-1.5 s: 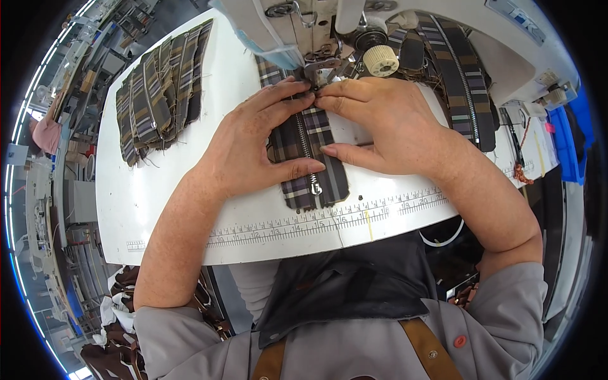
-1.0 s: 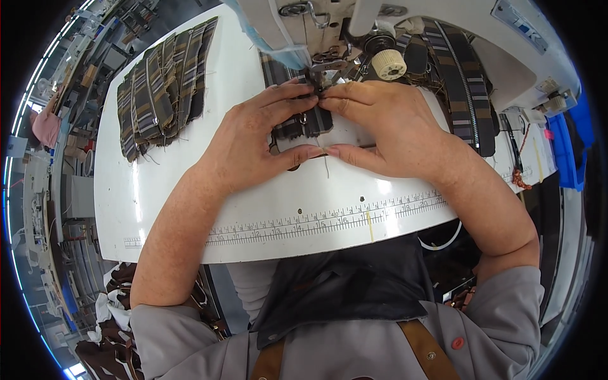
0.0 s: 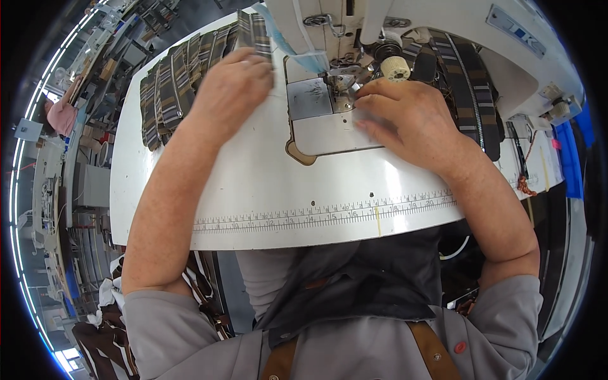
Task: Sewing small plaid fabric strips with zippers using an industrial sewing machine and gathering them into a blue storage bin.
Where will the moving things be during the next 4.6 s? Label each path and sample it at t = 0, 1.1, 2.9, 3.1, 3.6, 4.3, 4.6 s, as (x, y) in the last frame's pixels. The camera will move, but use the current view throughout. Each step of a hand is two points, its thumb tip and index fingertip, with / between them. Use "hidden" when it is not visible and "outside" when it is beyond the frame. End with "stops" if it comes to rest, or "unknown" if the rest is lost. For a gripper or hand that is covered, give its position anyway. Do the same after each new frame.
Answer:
plaid fabric strip with zipper: (255, 46) (194, 78) stops
plaid fabric strip with zipper: (467, 85) (469, 91) (326, 188) (326, 184) (332, 168) (321, 120) (314, 92)
left hand: (256, 84)/(271, 74) (265, 148)/(251, 110) (322, 129)/(327, 106) (321, 123)/(327, 100) (327, 129)/(326, 101) stops
right hand: (363, 125)/(366, 108) (464, 105)/(491, 85) (347, 144)/(347, 113) (346, 142)/(347, 111) stops

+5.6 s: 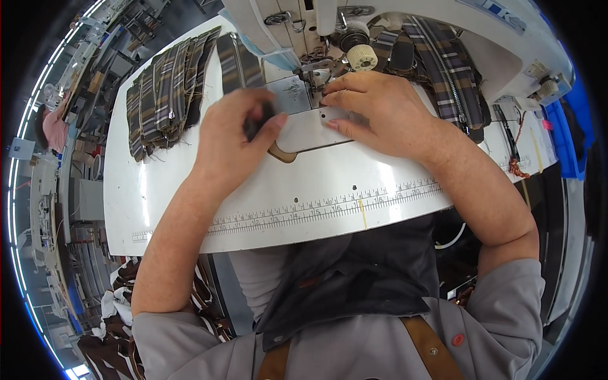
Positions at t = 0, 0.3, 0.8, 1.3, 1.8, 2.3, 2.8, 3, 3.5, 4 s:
plaid fabric strip with zipper: (242, 78) (246, 157) (314, 196) (309, 175) (310, 166) (301, 123) (290, 92) (284, 77) (276, 64) (178, 74)
left hand: (278, 120)/(265, 86) (212, 214)/(212, 178) (314, 191)/(305, 162) (314, 173)/(308, 100) (314, 167)/(308, 98) (318, 167)/(306, 99) (314, 154)/(307, 100) (304, 136)/(306, 100) (277, 96)/(295, 80) (182, 112)/(190, 97)
right hand: (334, 124)/(332, 103) (334, 118)/(332, 100) (331, 144)/(323, 116) (330, 140)/(327, 106) (326, 144)/(326, 103) (328, 144)/(326, 102) (329, 140)/(327, 102) (329, 138)/(328, 102) (330, 132)/(329, 106) (415, 75)/(433, 54)

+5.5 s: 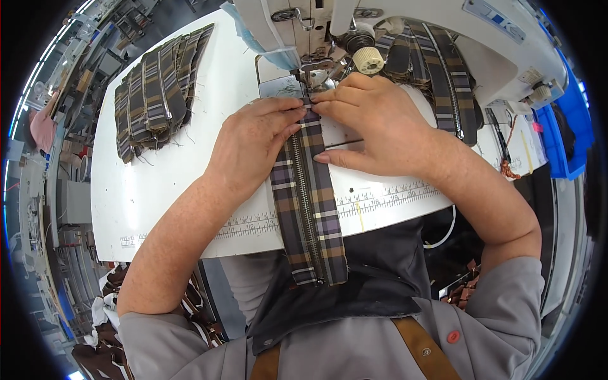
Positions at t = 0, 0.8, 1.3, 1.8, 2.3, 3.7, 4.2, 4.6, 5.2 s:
plaid fabric strip with zipper: (303, 188) (305, 178) (304, 178) (303, 151) (295, 113) (216, 122) (315, 212) (298, 185) (304, 183)
left hand: (292, 128)/(301, 112) (298, 124)/(296, 100) (298, 120)/(298, 98) (308, 133)/(300, 95) (307, 134)/(300, 100) (213, 173)/(213, 146) (248, 198)/(278, 197) (309, 158)/(300, 113) (309, 151)/(298, 99)
right hand: (326, 154)/(324, 111) (323, 149)/(319, 106) (320, 149)/(318, 107) (322, 145)/(319, 106) (322, 145)/(319, 105) (327, 126)/(327, 103) (328, 127)/(323, 110) (324, 149)/(317, 114) (325, 141)/(320, 105)

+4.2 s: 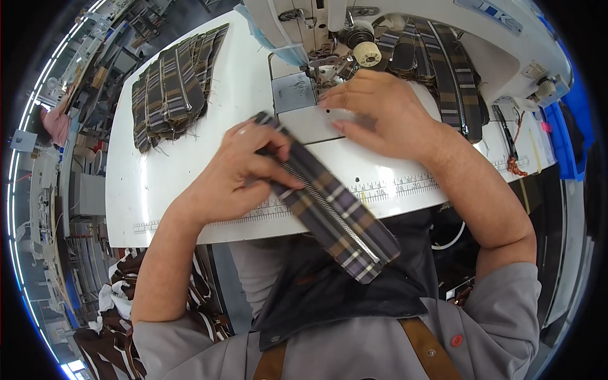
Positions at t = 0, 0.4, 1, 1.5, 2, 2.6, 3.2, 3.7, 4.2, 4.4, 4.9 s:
plaid fabric strip with zipper: (321, 198) (306, 173) (312, 171) (313, 135) (302, 98) (288, 69) (260, 55) (185, 72) (179, 79) stops
plaid fabric strip with zipper: (450, 74) (450, 74) (450, 74) (450, 74) (450, 74) (450, 74) (450, 74) (450, 74) (451, 80) (450, 78) (350, 191)
left hand: (259, 186)/(288, 186) (319, 150)/(311, 107) (320, 144)/(309, 94) (326, 155)/(311, 92) (321, 153)/(313, 93) (306, 125)/(308, 89) (277, 84)/(291, 76) (207, 129)/(203, 90) (215, 125)/(204, 106) (267, 136)/(262, 109) (356, 115)/(328, 87)
right hand: (337, 120)/(333, 104) (333, 142)/(328, 108) (334, 134)/(331, 100) unknown

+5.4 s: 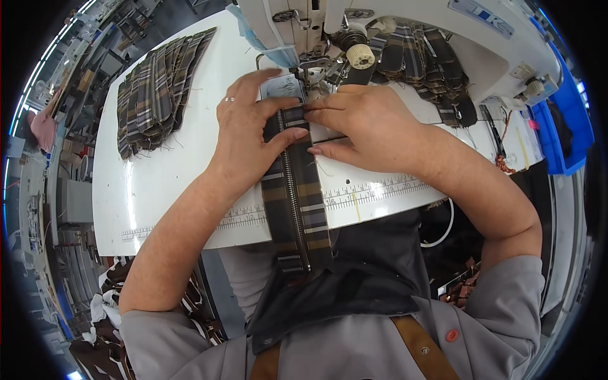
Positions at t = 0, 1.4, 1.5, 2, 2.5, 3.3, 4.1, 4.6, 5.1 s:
plaid fabric strip with zipper: (291, 185) (300, 146) (297, 137) (288, 104) (274, 77) (221, 114) (304, 184) (301, 173) (303, 165)
left hand: (290, 128)/(287, 92) (304, 129)/(298, 92) (304, 129)/(297, 95) (303, 123)/(298, 97) (298, 115)/(292, 90) (220, 166)/(222, 139) (306, 176)/(300, 121) (296, 173)/(302, 117) (299, 164)/(303, 112)
right hand: (320, 149)/(315, 117) (318, 142)/(318, 103) (319, 141)/(317, 103) (318, 140)/(317, 103) (318, 139)/(317, 103) (323, 120)/(323, 101) (321, 142)/(314, 114) (320, 137)/(320, 108) (321, 138)/(319, 105)

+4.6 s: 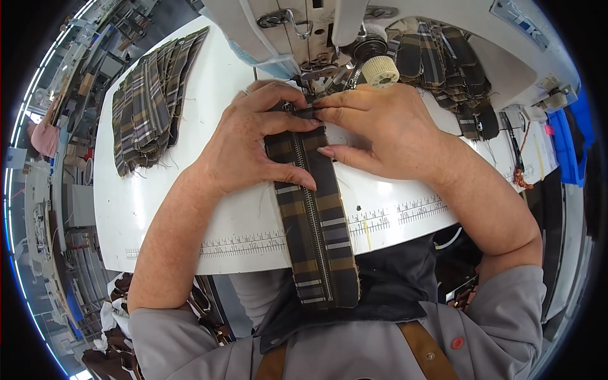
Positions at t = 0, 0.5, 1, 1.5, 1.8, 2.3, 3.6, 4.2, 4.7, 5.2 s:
plaid fabric strip with zipper: (309, 198) (311, 188) (302, 144) (290, 108) (282, 87) (250, 67) (148, 100) stops
plaid fabric strip with zipper: (392, 45) (392, 45) (392, 45) (392, 45) (392, 45) hidden (392, 54) (396, 125) (304, 222) (315, 198)
left hand: (304, 190)/(309, 127) (306, 180)/(310, 122) (310, 168)/(310, 121) (308, 163)/(312, 119) (301, 155)/(310, 117) (292, 110)/(287, 83) (329, 168)/(335, 131) (323, 158)/(326, 121) (323, 203)/(311, 128) (329, 167)/(300, 98)
right hand: (330, 151)/(329, 118) (330, 153)/(328, 114) (330, 152)/(327, 112) (331, 151)/(328, 113) (330, 150)/(329, 113) (328, 146)/(326, 113) (380, 101)/(370, 77) (419, 182)/(400, 154) (353, 235)/(359, 212) (335, 152)/(329, 117)

